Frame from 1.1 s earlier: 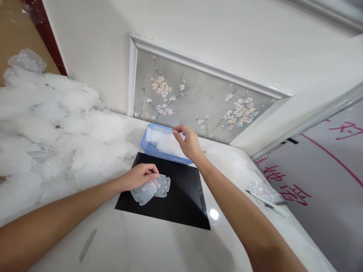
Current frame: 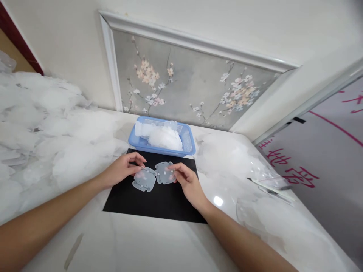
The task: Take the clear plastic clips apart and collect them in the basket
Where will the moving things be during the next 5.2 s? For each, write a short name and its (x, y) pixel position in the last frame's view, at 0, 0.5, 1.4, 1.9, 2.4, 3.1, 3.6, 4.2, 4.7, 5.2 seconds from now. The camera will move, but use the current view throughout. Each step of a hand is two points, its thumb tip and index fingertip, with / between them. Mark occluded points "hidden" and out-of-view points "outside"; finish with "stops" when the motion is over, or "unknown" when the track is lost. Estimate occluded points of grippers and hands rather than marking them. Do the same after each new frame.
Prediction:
clear plastic clip: (144, 179) (146, 179) (145, 181) (149, 173) (158, 178) (159, 178) (158, 179) (159, 177) (159, 177) (164, 176)
clear plastic clip: (165, 172) (166, 175) (171, 170) (181, 177) (177, 179) (179, 179) (180, 182) (180, 183) (181, 188) (182, 190)
left hand: (144, 168)/(145, 163) (138, 172)/(147, 161) (143, 191)/(153, 179) (149, 179)/(153, 165) (153, 186)/(160, 165) (152, 173)/(158, 164) (151, 177)/(159, 173) (156, 174)/(158, 174) (155, 173)/(159, 171) (122, 147)/(121, 140)
right hand: (174, 171)/(169, 169) (176, 175)/(170, 172) (184, 158)/(177, 163) (176, 169)/(185, 172) (165, 179)/(168, 168) (168, 177)/(170, 168) (165, 183)/(168, 184) (169, 175)/(168, 175) (166, 182)/(164, 180) (176, 170)/(165, 167)

